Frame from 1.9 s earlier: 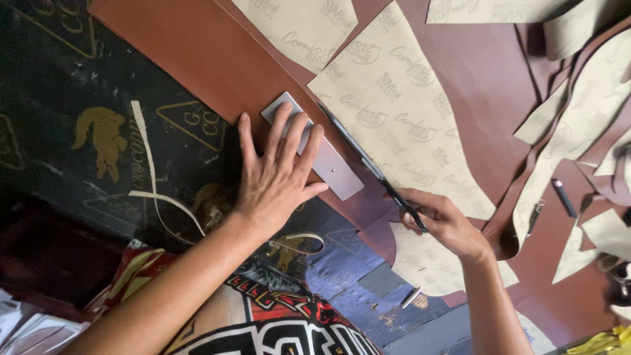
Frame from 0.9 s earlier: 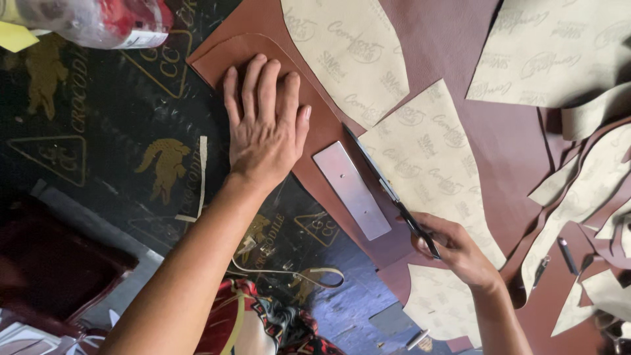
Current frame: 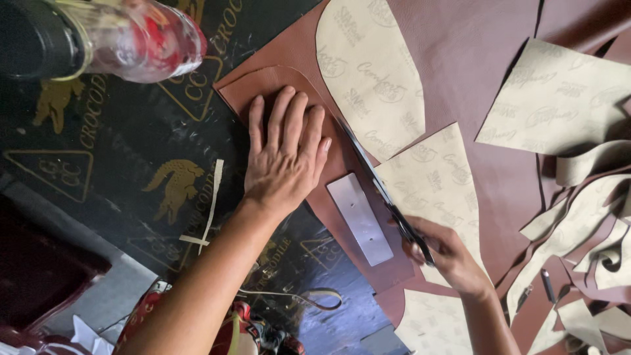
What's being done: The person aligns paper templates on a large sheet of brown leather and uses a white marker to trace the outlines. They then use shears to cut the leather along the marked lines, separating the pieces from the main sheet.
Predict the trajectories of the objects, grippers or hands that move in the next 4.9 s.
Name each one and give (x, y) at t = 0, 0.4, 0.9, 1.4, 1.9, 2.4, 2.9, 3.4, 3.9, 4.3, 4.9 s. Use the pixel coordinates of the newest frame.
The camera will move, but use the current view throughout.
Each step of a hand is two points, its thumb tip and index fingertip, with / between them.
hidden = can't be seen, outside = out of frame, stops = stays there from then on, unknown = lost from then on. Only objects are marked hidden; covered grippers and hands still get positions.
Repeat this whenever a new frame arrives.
black-handled shears: (385, 195) (379, 185) (380, 178) (381, 164) (401, 145) (426, 127) (434, 112) (435, 93) (422, 98) (410, 103) (413, 108)
left hand: (328, 139)/(316, 105) (328, 140)/(315, 106) (336, 149)/(325, 115) (336, 148)/(326, 114) (335, 144)/(328, 107) (335, 146)/(338, 109) (337, 147)/(340, 113) (343, 157)/(346, 118) (344, 162)/(339, 125) (343, 157)/(340, 125) (328, 151)/(330, 131)
right hand: (413, 246)/(394, 221) (408, 238)/(385, 212) (409, 233)/(387, 209) (424, 215)/(394, 192) (458, 167)/(426, 155) (497, 157)/(460, 133) (508, 129)/(473, 108) (514, 102)/(477, 89) (510, 96)/(465, 80) (493, 94)/(448, 83) (487, 115)/(449, 95)

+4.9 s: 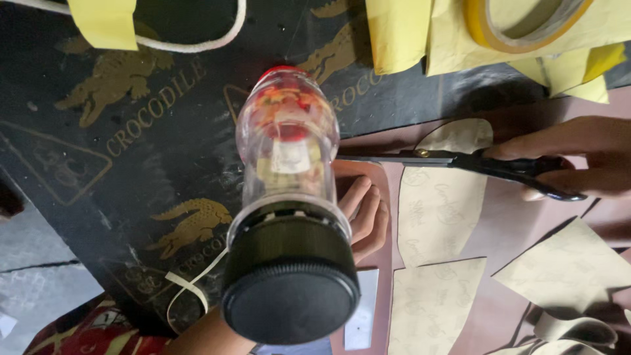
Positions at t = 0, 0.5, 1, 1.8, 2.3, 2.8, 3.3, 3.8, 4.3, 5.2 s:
black-handled shears: (442, 160) (423, 165) (463, 305) outside outside (395, 336) stops
long brown leather piece with rounded end: (365, 264) (365, 264) (393, 245) (364, 234) (341, 233) stops
rectangular metal plate: (361, 310) (361, 310) (397, 285) (381, 220) (371, 261) stops
cream template with notched corner: outside outside outside outside outside outside (434, 293) (452, 326) (453, 329) (451, 322)
left hand: (359, 218)/(367, 201) (364, 236)/(378, 213) (397, 211)/(411, 179) (354, 231)/(354, 193) (438, 349)/(456, 349) (441, 298)/(458, 293) (444, 289)/(448, 288) (446, 292)/(455, 292) (425, 299)/(443, 297) (420, 299)/(440, 295)
right hand: (524, 197)/(485, 161) (511, 208)/(474, 170) outside/(448, 334) outside outside (382, 351)/(387, 349) (436, 317)/(449, 320) (437, 314)/(445, 314) (440, 320)/(447, 319) (441, 321)/(448, 319)

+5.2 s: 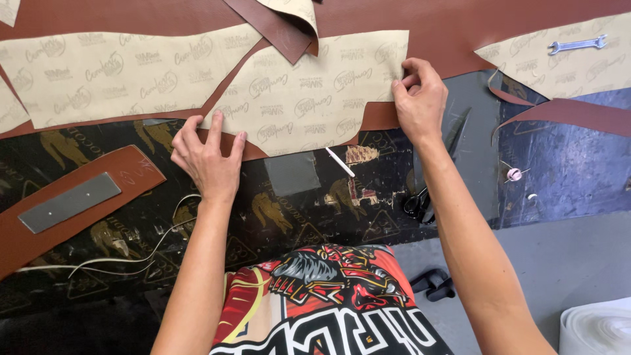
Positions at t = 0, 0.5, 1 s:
left hand: (244, 138)/(221, 117) (286, 150)/(274, 117) (285, 148)/(277, 114)
right hand: (397, 82)/(405, 64) (354, 119)/(358, 84) (348, 126)/(349, 91)

